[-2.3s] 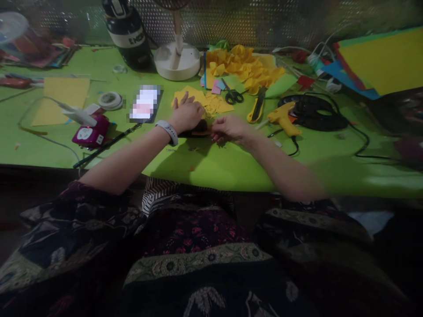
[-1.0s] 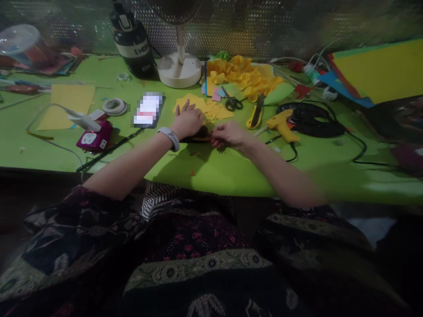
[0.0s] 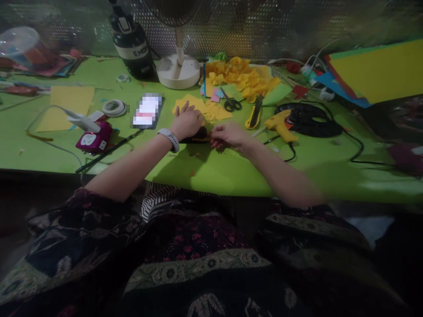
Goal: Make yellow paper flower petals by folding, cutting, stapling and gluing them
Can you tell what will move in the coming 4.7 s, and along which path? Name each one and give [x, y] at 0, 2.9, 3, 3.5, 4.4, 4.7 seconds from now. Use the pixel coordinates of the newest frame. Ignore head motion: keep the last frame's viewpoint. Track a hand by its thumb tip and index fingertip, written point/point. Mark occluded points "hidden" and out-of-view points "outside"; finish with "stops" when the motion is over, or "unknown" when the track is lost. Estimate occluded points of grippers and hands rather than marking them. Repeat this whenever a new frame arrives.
black stapler: [193, 137] [197, 130] [196, 129] [192, 132] [192, 124] [197, 126]
folded yellow paper petal: [202, 140] [210, 132] [210, 132] [205, 135] hidden hidden
left hand: [200, 116]/[201, 119] [211, 109]/[211, 112] [206, 114]/[206, 115] [192, 139]/[192, 132] [193, 131]/[192, 126] [195, 134]/[193, 128]
right hand: [208, 139]/[211, 138] [200, 78]/[194, 86] [210, 90]/[208, 100] [208, 137]/[205, 130] [205, 120]/[207, 119] [198, 129]/[202, 129]

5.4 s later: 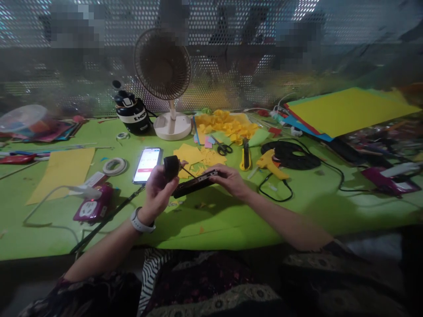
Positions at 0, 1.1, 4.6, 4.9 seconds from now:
black stapler: [187, 181] [194, 163] [207, 198] [207, 198]
red and white staple box: [96, 180] [96, 180] hidden [202, 163]
left hand: [177, 179]/[175, 169] [163, 161]/[164, 156] unknown
right hand: [207, 178]/[205, 174] [238, 151]/[237, 147] [210, 180]/[208, 165] [208, 188]/[211, 154]

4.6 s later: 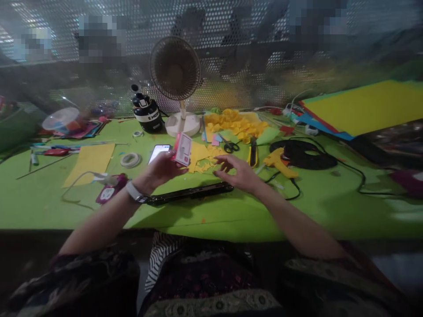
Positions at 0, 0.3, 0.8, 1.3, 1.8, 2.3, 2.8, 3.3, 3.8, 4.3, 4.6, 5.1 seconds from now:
red and white staple box: hidden [205, 158] [209, 174] [210, 176] [214, 175] [202, 171] [199, 176] [200, 180] [198, 168] [200, 172] [200, 173] [202, 176]
right hand: [214, 173]/[213, 160] [211, 180]/[215, 149] [219, 163]/[216, 173] [218, 163]/[219, 174] [227, 166]/[218, 165] [217, 171]/[212, 165] [210, 172]/[209, 173] [206, 177]/[207, 180] [215, 172]/[219, 166] [212, 177]/[215, 175] [211, 177]/[215, 176] [215, 177]/[216, 177]

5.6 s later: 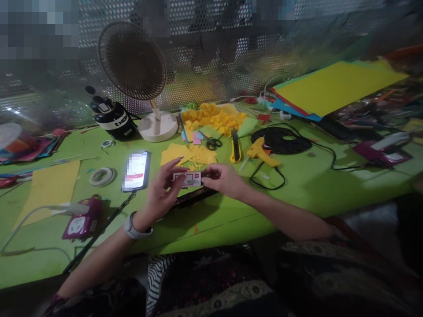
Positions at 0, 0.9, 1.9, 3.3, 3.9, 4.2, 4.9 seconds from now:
red and white staple box: [188, 180] [193, 185] [194, 188] [170, 173] [158, 175] [163, 169] [163, 165]
left hand: [185, 179]/[183, 160] [198, 189]/[202, 179] [197, 185]/[201, 184] [170, 159]/[168, 170] [170, 160]/[173, 165] [175, 168]/[175, 159] [178, 170]/[171, 163]
right hand: [202, 181]/[202, 180] [203, 181]/[202, 185] [200, 187]/[198, 190] [179, 160]/[179, 163] [186, 148]/[185, 145] [185, 151]/[186, 149] [174, 158]/[181, 160]

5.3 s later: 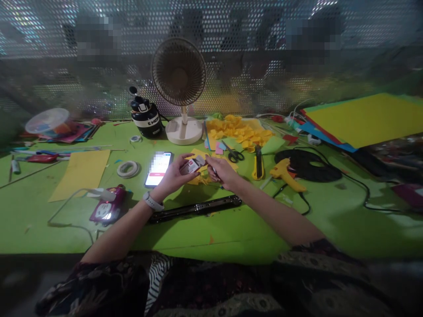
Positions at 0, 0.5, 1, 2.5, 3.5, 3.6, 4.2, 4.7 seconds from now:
red and white staple box: [194, 165] [192, 170] [192, 170] [142, 150] stops
strip of metal staples: hidden hidden hidden [211, 158] [218, 181] [222, 184] [218, 203] [216, 204]
left hand: [199, 174]/[195, 157] [199, 177]/[196, 162] [198, 177]/[196, 162] [179, 150]/[178, 146] [209, 188]/[211, 178] [201, 185]/[202, 176] [199, 193]/[201, 184] [200, 194]/[202, 187]
right hand: [203, 154]/[205, 166] [197, 164]/[202, 171] [198, 168]/[197, 170] [208, 159]/[207, 159] [220, 186]/[220, 179] [222, 192]/[220, 188] [225, 203]/[222, 199] [225, 205]/[222, 202]

